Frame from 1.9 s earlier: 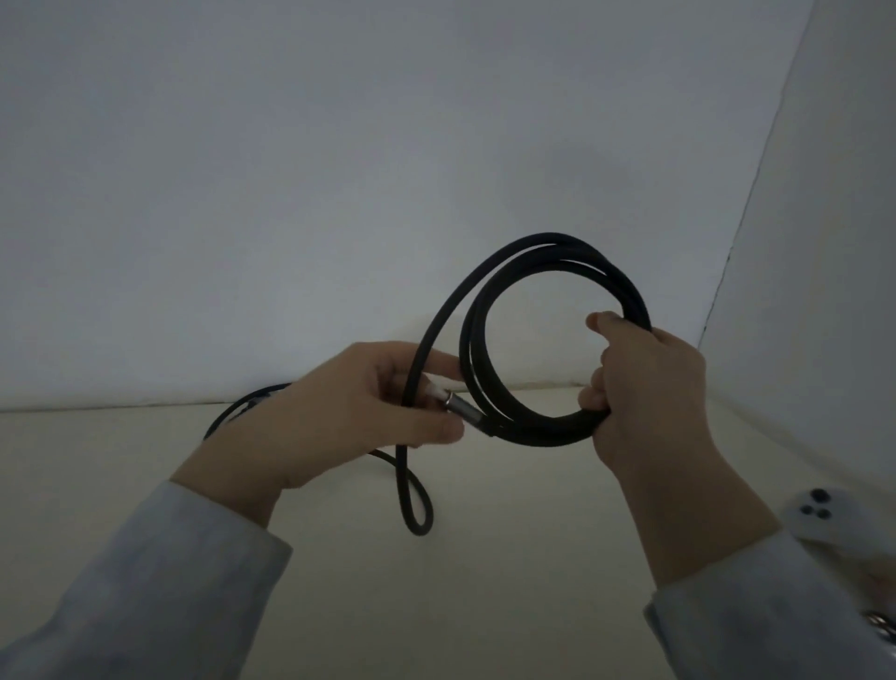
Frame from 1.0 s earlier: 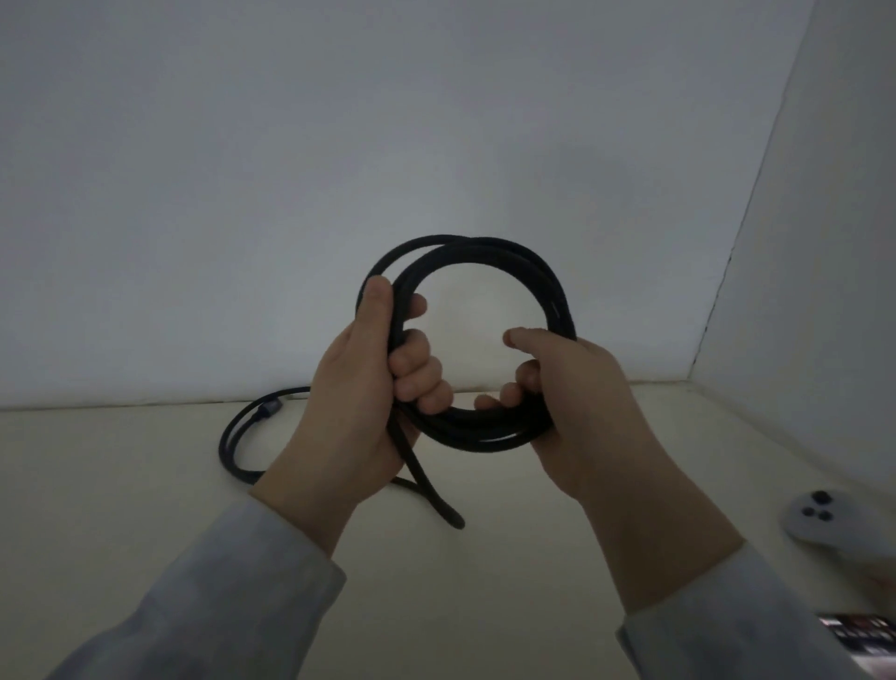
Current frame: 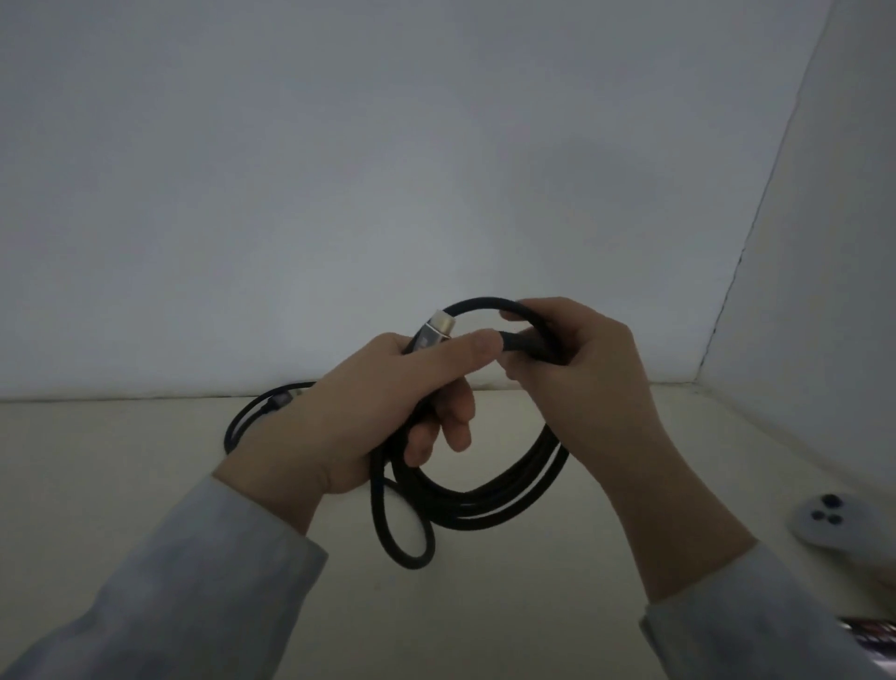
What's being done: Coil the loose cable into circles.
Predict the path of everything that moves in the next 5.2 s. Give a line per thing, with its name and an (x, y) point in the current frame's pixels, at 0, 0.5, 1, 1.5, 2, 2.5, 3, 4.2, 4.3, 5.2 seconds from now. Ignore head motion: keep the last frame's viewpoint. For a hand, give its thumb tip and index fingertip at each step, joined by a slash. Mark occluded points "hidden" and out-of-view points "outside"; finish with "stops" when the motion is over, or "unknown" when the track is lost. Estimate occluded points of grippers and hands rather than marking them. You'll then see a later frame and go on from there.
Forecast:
black cable with metal plugs: (476, 416) (487, 414) (483, 430) (467, 443) (470, 430) (458, 460) (479, 423) (491, 409) (492, 396) (492, 351)
left hand: (515, 338)/(469, 417) (481, 361)/(477, 344) (450, 360)/(472, 336) (466, 368)/(458, 294) (457, 324)/(469, 355) (500, 377)/(459, 402) (492, 373)/(479, 372) (496, 337)/(477, 374) (495, 340)/(474, 369) (412, 253)/(450, 343)
right hand: (505, 349)/(498, 317) (507, 336)/(489, 327) (503, 357)/(473, 337) (482, 360)/(449, 323) (499, 336)/(486, 306) (490, 384)/(454, 330) (522, 342)/(508, 327) (530, 335)/(521, 348) (538, 329)/(531, 354) (532, 322)/(520, 338)

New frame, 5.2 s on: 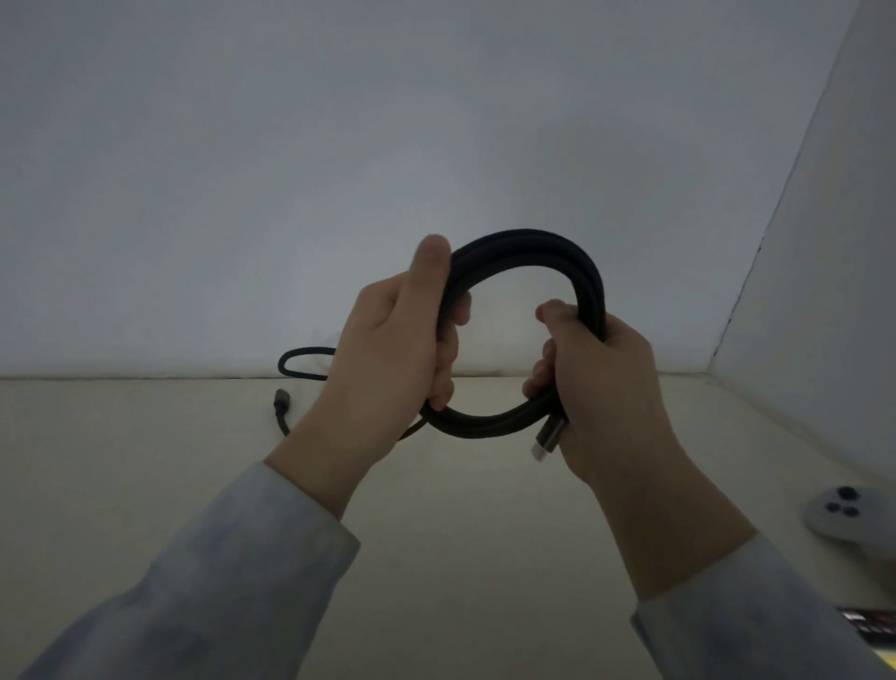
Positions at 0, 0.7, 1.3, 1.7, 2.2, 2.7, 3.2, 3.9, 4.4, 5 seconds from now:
black cable with metal plugs: (510, 332) (489, 393) (535, 338) (532, 336) (498, 355) (505, 385) (563, 328) (574, 335) (546, 336) (512, 327)
left hand: (431, 228)/(468, 322) (533, 298)/(500, 370) (484, 319)/(476, 359) (474, 233)/(501, 327) (466, 231)/(450, 338) (499, 267)/(513, 319) (517, 399)/(474, 410) (474, 339)/(479, 310) (498, 321)/(456, 236) (456, 282)/(453, 285)
right hand: (549, 305)/(537, 321) (516, 337)/(500, 312) (599, 280)/(605, 267) (587, 285)/(579, 285) (541, 294)/(535, 307) (533, 304)/(532, 336) (626, 285)/(619, 322) (634, 294)/(633, 322) (596, 290)/(609, 337) (562, 285)/(561, 330)

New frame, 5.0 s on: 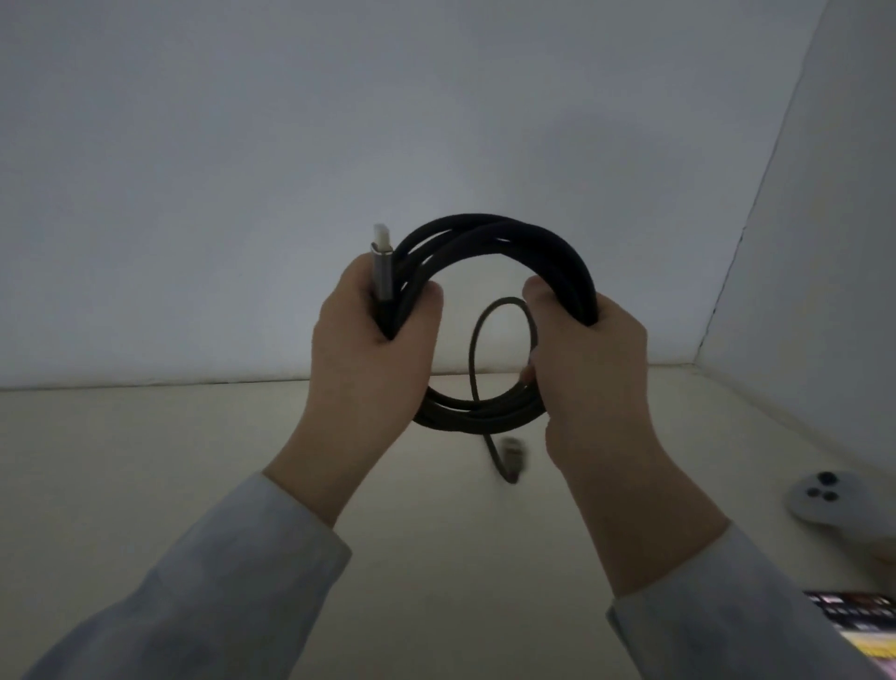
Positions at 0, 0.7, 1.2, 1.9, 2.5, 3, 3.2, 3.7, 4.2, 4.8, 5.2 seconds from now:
black cable with metal plugs: (487, 324) (464, 418) (474, 378) (467, 427) (488, 347) (464, 361) (469, 389) (463, 393) (477, 389) (487, 336) (474, 375)
left hand: (429, 281)/(425, 284) (449, 328)/(444, 313) (476, 322)/(457, 340) (495, 304)/(449, 377) (471, 269)/(462, 330) (429, 230)/(391, 329) (475, 266)/(435, 357) (465, 271)/(441, 347) (498, 276)/(474, 349) (412, 213)/(424, 314) (468, 246)/(438, 339)
right hand: (536, 281)/(536, 326) (488, 329)/(451, 274) (526, 300)/(520, 252) (502, 341)/(508, 363) (537, 287)/(530, 314) (515, 311)/(516, 340) (506, 319)/(489, 288) (492, 311)/(472, 295) (505, 299)/(486, 297) (526, 276)/(524, 298) (507, 296)/(494, 276)

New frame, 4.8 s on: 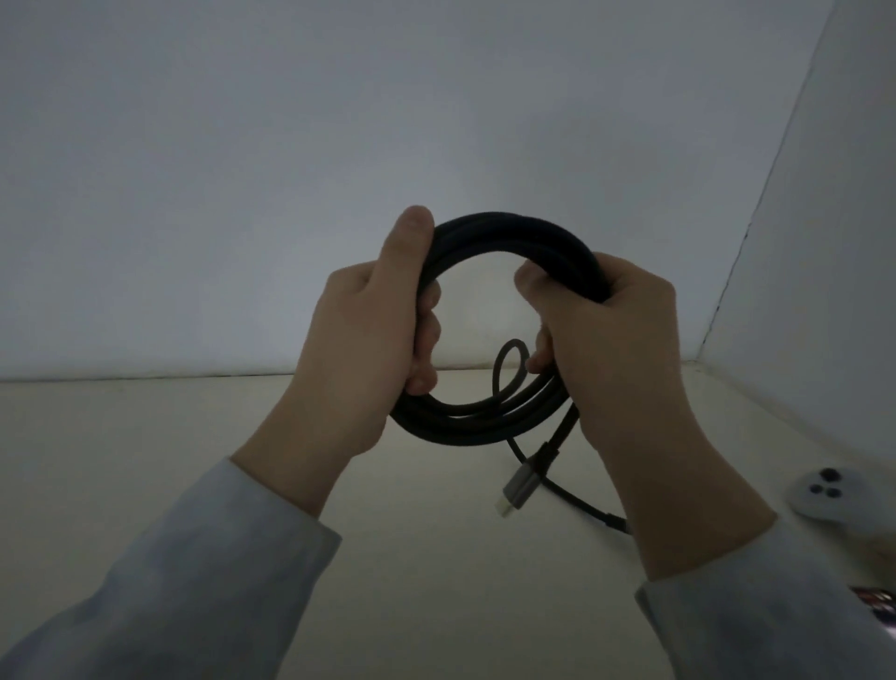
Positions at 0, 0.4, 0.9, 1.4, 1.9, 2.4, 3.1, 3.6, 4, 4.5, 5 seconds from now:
black cable with metal plugs: (493, 329) (480, 368) (507, 352) (524, 325) (525, 320) (531, 316) (548, 287) (581, 272) (594, 274) (563, 273) (442, 310)
left hand: (420, 205)/(431, 306) (476, 239)/(445, 332) (462, 234)/(470, 313) (474, 256)/(475, 311) (448, 228)/(467, 334) (485, 276)/(454, 333) (496, 287)/(518, 268) (441, 315)/(504, 246) (505, 316)/(513, 257) (481, 315)/(484, 246) (396, 302)/(392, 292)
right hand: (532, 270)/(530, 292) (514, 289)/(500, 269) (545, 262)/(541, 256) (566, 261)/(568, 285) (566, 268)/(570, 292) (585, 269)/(586, 293) (583, 274)/(579, 283) (586, 297)/(581, 305) (596, 306)/(589, 313) (584, 306)/(587, 304) (462, 330)/(465, 321)

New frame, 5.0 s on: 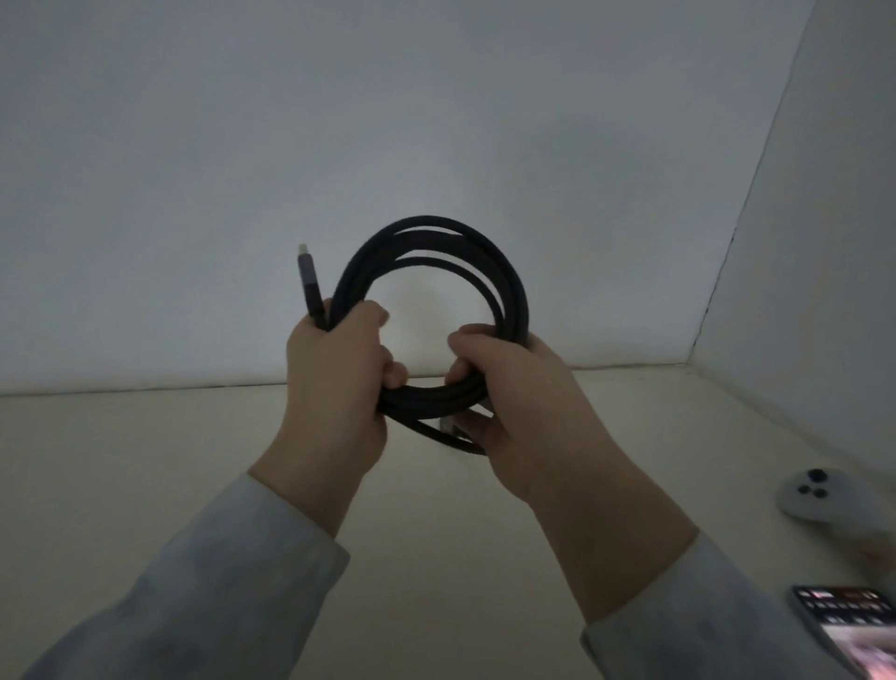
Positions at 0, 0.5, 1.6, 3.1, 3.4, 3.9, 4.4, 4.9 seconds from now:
black cable with metal plugs: (430, 320) (434, 410) (453, 365) (427, 289) (439, 287) (450, 289) (445, 277) (432, 288)
left hand: (384, 313)/(380, 303) (416, 330)/(416, 336) (411, 316)/(402, 329) (383, 294)/(383, 282) (397, 288)/(396, 281) (418, 289)/(409, 280) (405, 313)/(451, 320) (365, 290)/(367, 312)
right hand: (450, 340)/(453, 330) (469, 341)/(490, 253) (503, 327)/(508, 342) (459, 314)/(464, 336) (473, 308)/(483, 342) (481, 310)/(466, 330) (472, 317)/(435, 346) (427, 340)/(444, 329)

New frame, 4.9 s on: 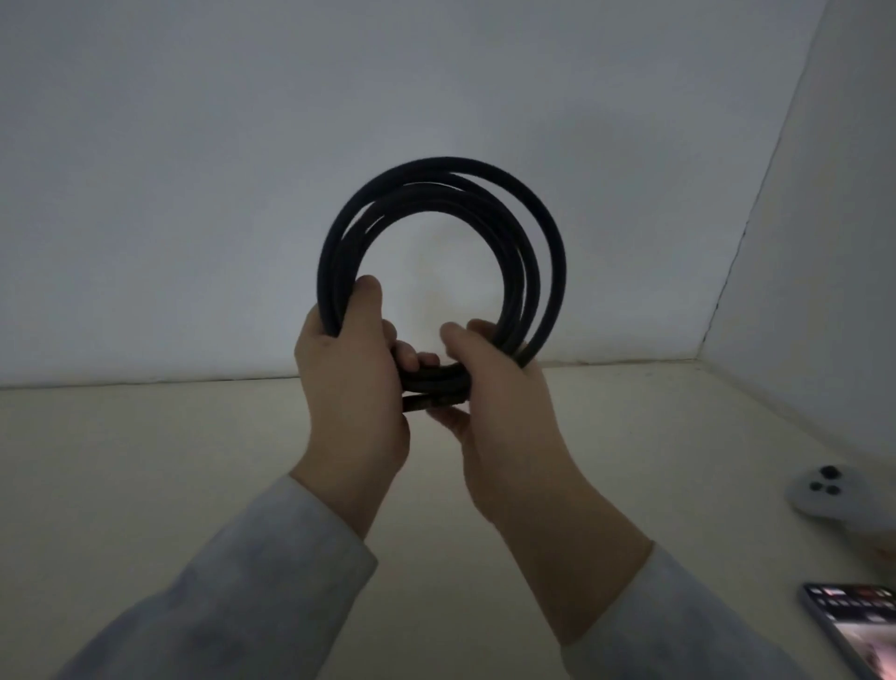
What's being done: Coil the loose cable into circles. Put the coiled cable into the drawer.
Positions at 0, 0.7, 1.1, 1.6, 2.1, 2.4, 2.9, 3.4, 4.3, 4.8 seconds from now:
black cable with metal plugs: (440, 280) (506, 304) (538, 289) (533, 280) (468, 293) (471, 301) (354, 345) (32, 533) hidden hidden
left hand: (372, 282)/(375, 304) (385, 272)/(458, 304) (444, 315)/(448, 288) (350, 286)/(438, 274) (334, 262)/(407, 294) (424, 301)/(425, 321) (290, 313)/(287, 322) outside unknown
right hand: (435, 332)/(452, 322) (546, 305)/(555, 305) (574, 292)/(586, 297) (576, 293)/(572, 305) (534, 302)/(532, 317) (528, 311)/(526, 322) (414, 345)/(432, 319) (173, 418)/(165, 437) unknown

